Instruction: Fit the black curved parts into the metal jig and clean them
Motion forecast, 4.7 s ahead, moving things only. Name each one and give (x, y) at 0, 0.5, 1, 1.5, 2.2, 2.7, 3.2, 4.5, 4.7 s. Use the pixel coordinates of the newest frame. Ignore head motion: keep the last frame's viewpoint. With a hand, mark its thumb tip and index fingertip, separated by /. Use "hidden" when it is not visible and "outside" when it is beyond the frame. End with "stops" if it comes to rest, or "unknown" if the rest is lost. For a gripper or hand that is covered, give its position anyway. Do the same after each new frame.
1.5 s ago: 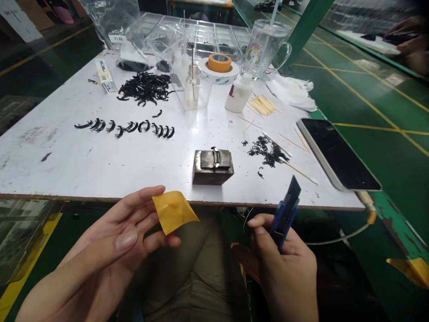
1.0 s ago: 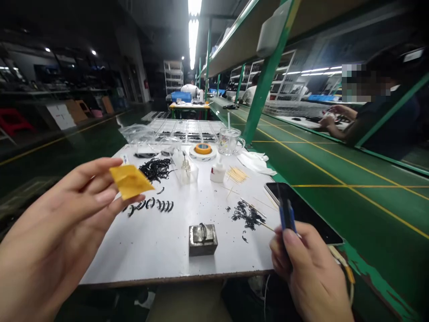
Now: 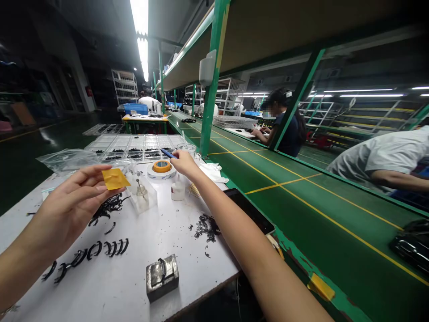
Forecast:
yellow tape piece: (115, 179) (110, 178) (118, 183) (142, 213) (152, 221) (154, 221) (163, 220) (158, 218) (158, 219)
blue utility knife: (170, 155) (164, 161) stops
left hand: (111, 183)/(110, 165) (108, 178)/(103, 160) (111, 178)/(115, 167) (146, 208)/(145, 203) (147, 222)/(150, 208) (150, 220)/(146, 227) (157, 219)/(154, 221) (160, 224)/(151, 222) (156, 222)/(152, 223)
right hand: (165, 158)/(169, 157) (160, 163)/(162, 162) (167, 143)/(169, 138) (138, 177)/(145, 176) (162, 216)/(154, 217) (156, 218)/(153, 208) (165, 215)/(163, 207) (162, 226)/(160, 212) (164, 226)/(160, 212)

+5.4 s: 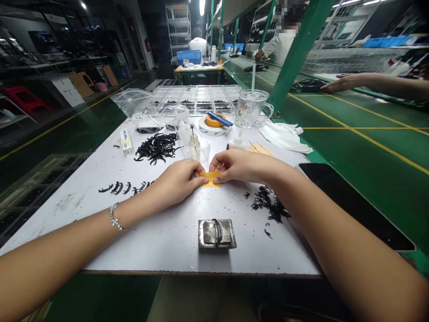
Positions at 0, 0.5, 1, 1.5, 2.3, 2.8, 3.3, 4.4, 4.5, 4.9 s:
left hand: (208, 179)/(200, 181) (207, 178)/(201, 180) (214, 185)/(202, 171) (203, 186)/(207, 177) (215, 193)/(218, 176) (214, 194)/(219, 179) (210, 193)/(212, 172) (205, 196)/(212, 182) (204, 193)/(212, 181) (209, 190)/(216, 178)
right hand: (216, 182)/(213, 177) (216, 182)/(213, 177) (212, 182)/(216, 171) (216, 171)/(216, 169) (217, 164)/(216, 166) (215, 166)/(217, 166) (227, 176)/(220, 173) stops

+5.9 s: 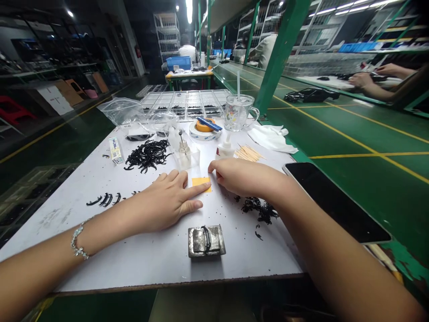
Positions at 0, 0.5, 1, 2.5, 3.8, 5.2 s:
left hand: (202, 197)/(210, 182) (193, 180)/(194, 173) (189, 176)/(187, 177) (200, 193)/(211, 187) (199, 187)/(205, 197) (196, 189)/(203, 193)
right hand: (223, 178)/(214, 180) (201, 173)/(197, 185) (192, 174)/(193, 189) (200, 167)/(196, 172) (197, 177)/(193, 176) (219, 129)/(219, 137)

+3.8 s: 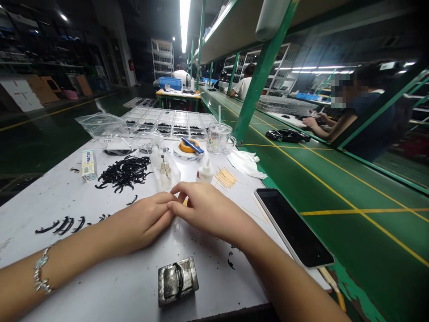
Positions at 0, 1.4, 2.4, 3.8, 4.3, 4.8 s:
white glue bottle with red label: (204, 174) (204, 174) (204, 174) (198, 173) (198, 184) (191, 187)
left hand: (175, 212)/(181, 222) (172, 214)/(179, 217) (181, 223)/(189, 216) unknown
right hand: (174, 202)/(170, 200) (198, 157)/(197, 164) (211, 163)/(211, 170) (197, 172)/(201, 169) (194, 176)/(198, 177) (190, 180)/(193, 181)

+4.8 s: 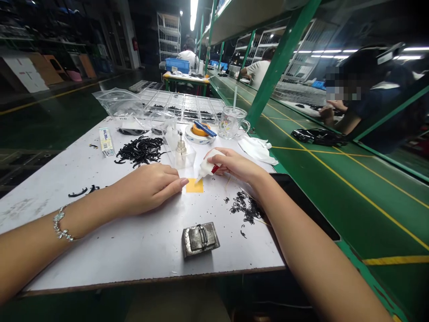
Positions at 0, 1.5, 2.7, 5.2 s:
right hand: (206, 160)/(208, 161) (205, 161)/(206, 160) (208, 159)/(209, 160) (206, 144)/(196, 126)

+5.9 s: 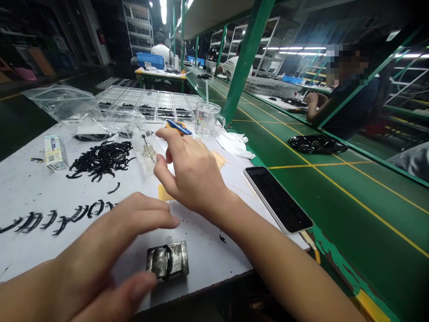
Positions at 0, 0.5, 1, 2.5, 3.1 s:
left hand: (149, 269)/(169, 224) (108, 161)/(113, 174) (121, 155)/(124, 155) (124, 158)/(119, 170) (173, 213)/(190, 218)
right hand: (163, 153)/(154, 137) (157, 166)/(155, 160) (158, 166)/(159, 168) (182, 127)/(174, 133) (189, 126)/(184, 128)

